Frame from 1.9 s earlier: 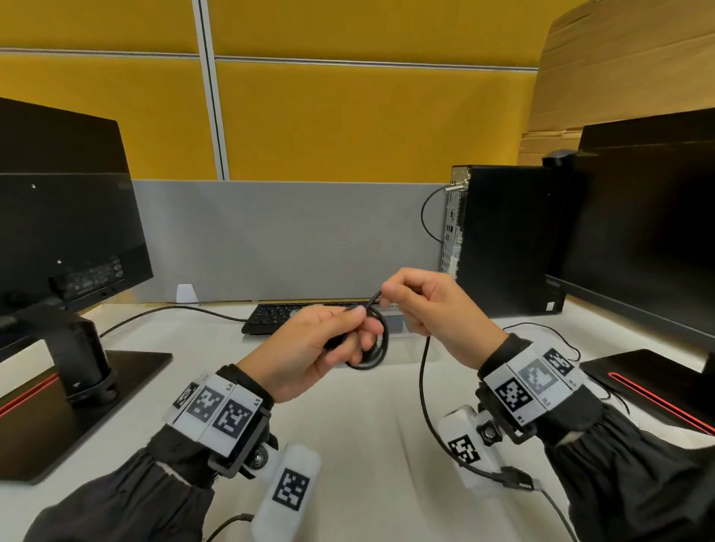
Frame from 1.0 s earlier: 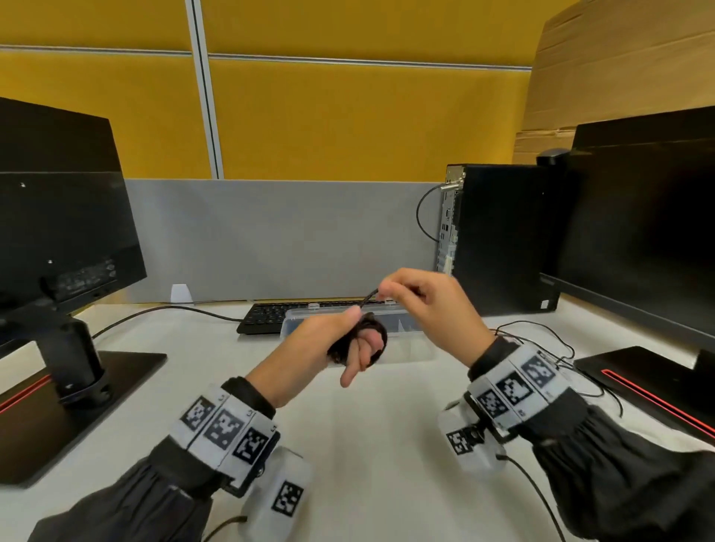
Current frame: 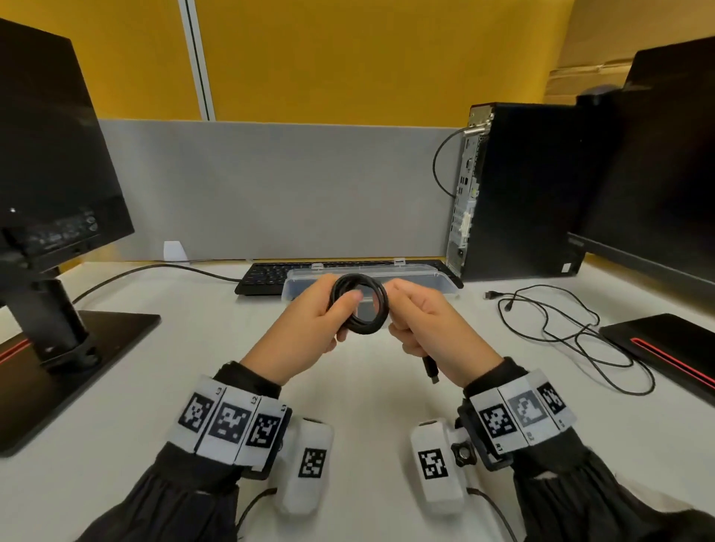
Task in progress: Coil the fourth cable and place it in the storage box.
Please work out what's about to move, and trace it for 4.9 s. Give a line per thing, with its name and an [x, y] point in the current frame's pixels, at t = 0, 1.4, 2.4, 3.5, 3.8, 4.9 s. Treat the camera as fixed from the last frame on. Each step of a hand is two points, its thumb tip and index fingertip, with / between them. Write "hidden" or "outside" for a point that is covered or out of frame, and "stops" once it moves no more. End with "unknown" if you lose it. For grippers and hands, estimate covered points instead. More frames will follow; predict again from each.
black cable: [360, 304] [364, 300] [357, 294] [355, 298] [351, 292] [358, 308]
left hand: [360, 289]/[362, 300] [359, 293]/[358, 307] [350, 274]/[360, 282] [346, 276]/[351, 276] [342, 269]/[346, 272] [375, 289]/[383, 294]
right hand: [380, 289]/[382, 315] [347, 333]/[365, 275] [398, 279]/[391, 281] [378, 278]/[354, 298] [375, 277]/[361, 295] [377, 308]/[384, 313]

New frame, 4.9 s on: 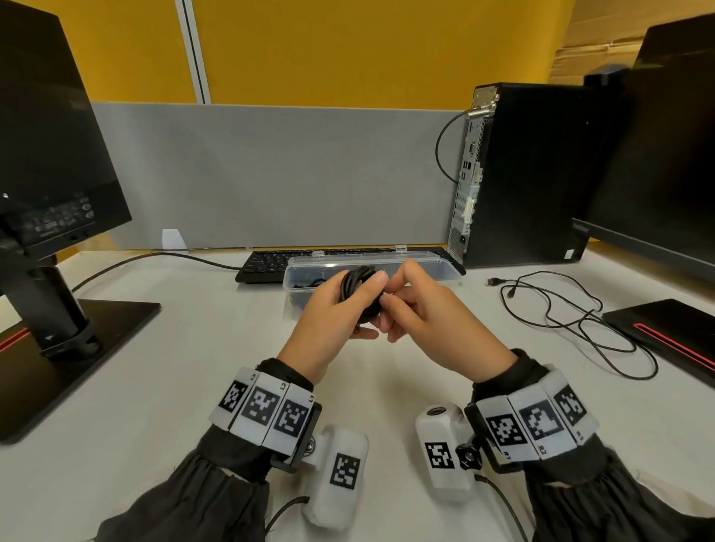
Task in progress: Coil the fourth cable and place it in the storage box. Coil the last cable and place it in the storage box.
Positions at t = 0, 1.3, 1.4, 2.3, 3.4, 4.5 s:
black cable: [362, 293] [346, 274] [348, 271] [400, 258] [404, 287] [407, 296]
left hand: [379, 274]/[387, 280] [334, 250]/[370, 255] [342, 252]/[376, 238] [352, 284]/[358, 284] stops
right hand: [381, 293]/[389, 298] [367, 293]/[366, 282] [367, 286]/[372, 274] [413, 260]/[406, 257] [396, 291]/[404, 287] [454, 234]/[451, 237]

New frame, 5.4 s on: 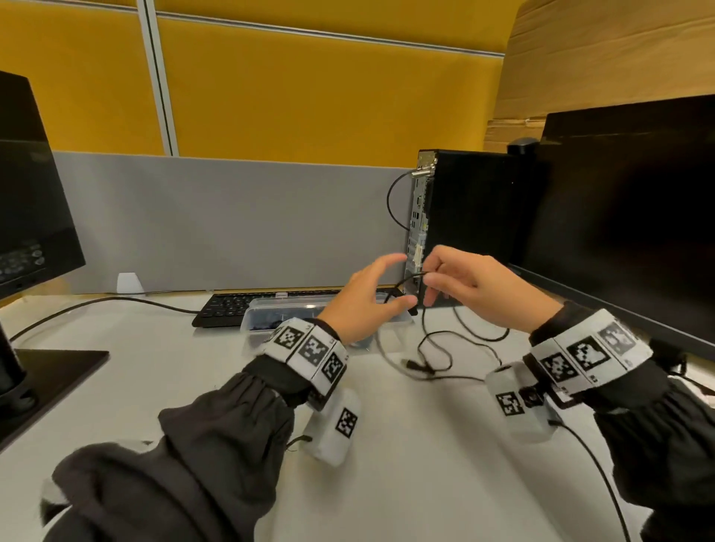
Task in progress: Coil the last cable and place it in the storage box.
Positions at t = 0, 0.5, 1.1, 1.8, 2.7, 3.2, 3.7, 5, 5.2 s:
thin black USB cable: [430, 330] [375, 275] [326, 383] [352, 315] [283, 381] [293, 295] [318, 327] [340, 315] [283, 269]
left hand: [414, 294]/[411, 262] [266, 286]/[240, 304] [327, 274]/[321, 300] [329, 308]/[320, 333] [239, 268]/[265, 259] [288, 273]/[317, 291] [329, 310]/[343, 330] [347, 298]/[365, 322] [297, 251]/[318, 258]
right hand: [424, 277]/[423, 282] [493, 267]/[505, 279] [353, 291]/[350, 237] [390, 318]/[391, 250] [310, 418]/[302, 409] [331, 318]/[323, 319] [343, 292]/[338, 301] [352, 275]/[354, 299] [329, 362]/[333, 382]

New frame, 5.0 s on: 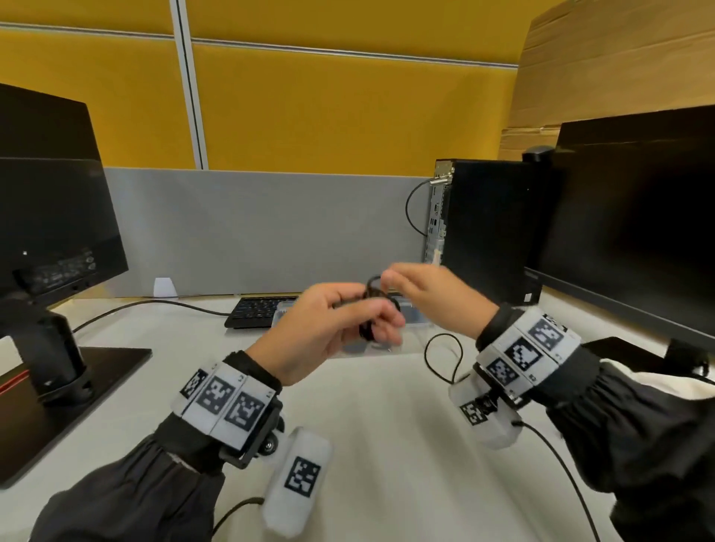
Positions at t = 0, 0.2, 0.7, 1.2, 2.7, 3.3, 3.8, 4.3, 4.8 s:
thin black USB cable: [374, 311] [325, 271] [331, 270] [333, 274] [284, 290] [337, 271] [342, 330] [311, 310] [303, 296]
left hand: [381, 295]/[397, 318] [332, 255]/[350, 261] [329, 249]/[354, 260] [327, 253]/[356, 263] [279, 264]/[297, 283] [322, 239]/[365, 259] [366, 317]/[366, 344] [339, 315]/[321, 330] [298, 275]/[325, 288]
right hand: [379, 277]/[381, 299] [361, 356]/[364, 375] [373, 347]/[372, 367] [370, 317]/[366, 342] [390, 320]/[393, 273] [353, 291]/[353, 311] [360, 278]/[359, 289] [339, 335]/[346, 358] [345, 351]/[340, 371]

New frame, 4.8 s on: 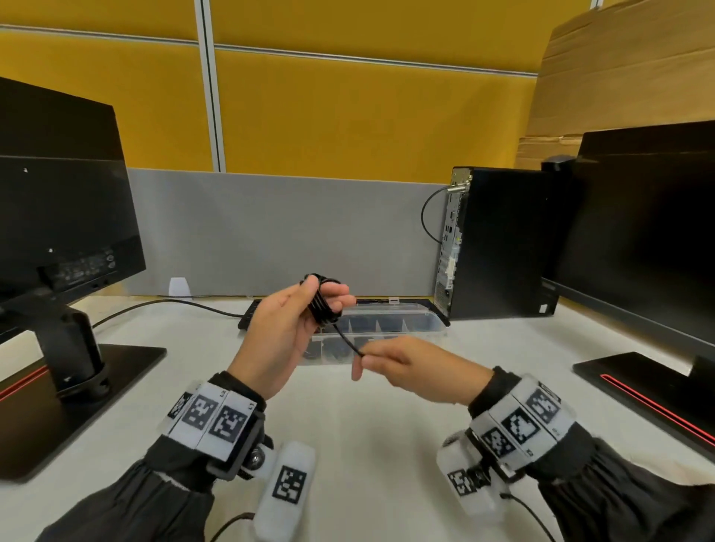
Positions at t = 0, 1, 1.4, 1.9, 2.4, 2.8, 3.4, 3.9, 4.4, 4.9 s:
thin black USB cable: [322, 302] [351, 350] [339, 356] [345, 348] [337, 349] [339, 347] [325, 336] [331, 343] [327, 333] [339, 341]
left hand: [318, 280]/[344, 294] [348, 324]/[353, 335] [328, 328]/[346, 330] [326, 321]/[352, 321] [322, 322]/[346, 321] [327, 326]/[345, 325] [321, 315]/[326, 308] [333, 327]/[335, 322] [334, 324]/[331, 318] [320, 311]/[333, 319]
right hand: [362, 358]/[356, 379] [350, 331]/[359, 347] [359, 339]/[356, 345] [370, 319]/[355, 322] [345, 331]/[339, 316] [344, 336]/[341, 332] [339, 355]/[337, 358] [343, 365]/[329, 375] [345, 340]/[333, 354] [363, 309]/[352, 310]

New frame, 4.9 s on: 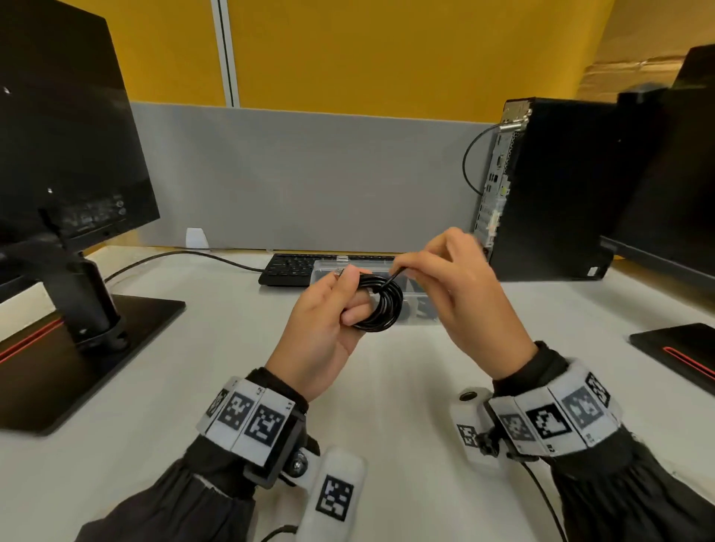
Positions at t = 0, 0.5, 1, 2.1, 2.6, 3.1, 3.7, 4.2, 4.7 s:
thin black USB cable: [378, 302] [379, 304] [375, 303] [381, 314] [467, 267] [457, 304] stops
left hand: [356, 266]/[370, 276] [360, 272]/[373, 275] [358, 273]/[368, 281] [409, 326]/[414, 313] [364, 249]/[369, 237] [373, 295]/[383, 292] [371, 294]/[384, 294] stops
right hand: [408, 265]/[392, 266] [399, 275]/[381, 273] [399, 270]/[373, 276] [390, 295]/[381, 294] [463, 248]/[472, 255] [455, 286]/[457, 280] [459, 274]/[457, 271] [473, 283]/[466, 289] [465, 296]/[462, 293]

